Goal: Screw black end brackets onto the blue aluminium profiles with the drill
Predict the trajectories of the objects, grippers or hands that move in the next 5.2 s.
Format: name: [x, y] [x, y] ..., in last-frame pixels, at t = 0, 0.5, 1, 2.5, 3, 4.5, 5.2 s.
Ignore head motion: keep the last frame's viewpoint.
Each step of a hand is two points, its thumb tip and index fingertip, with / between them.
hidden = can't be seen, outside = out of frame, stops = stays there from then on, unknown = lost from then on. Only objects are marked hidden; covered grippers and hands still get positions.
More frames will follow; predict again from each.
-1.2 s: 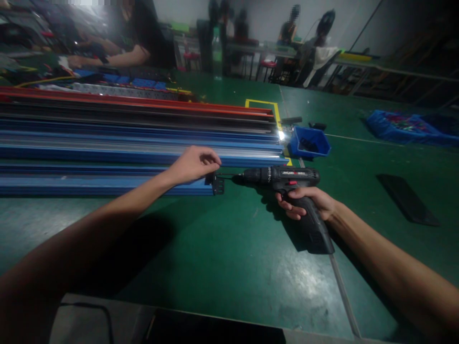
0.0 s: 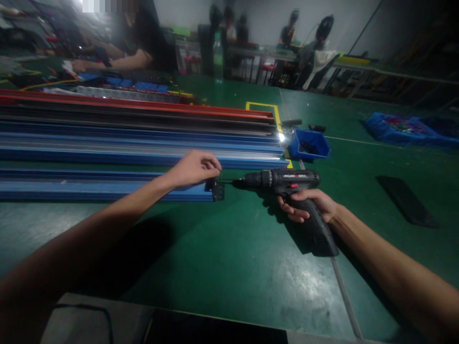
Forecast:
right hand: [291, 198]/[282, 203] [292, 198]/[283, 204] [293, 188]/[283, 204] [292, 200]/[285, 206] stops

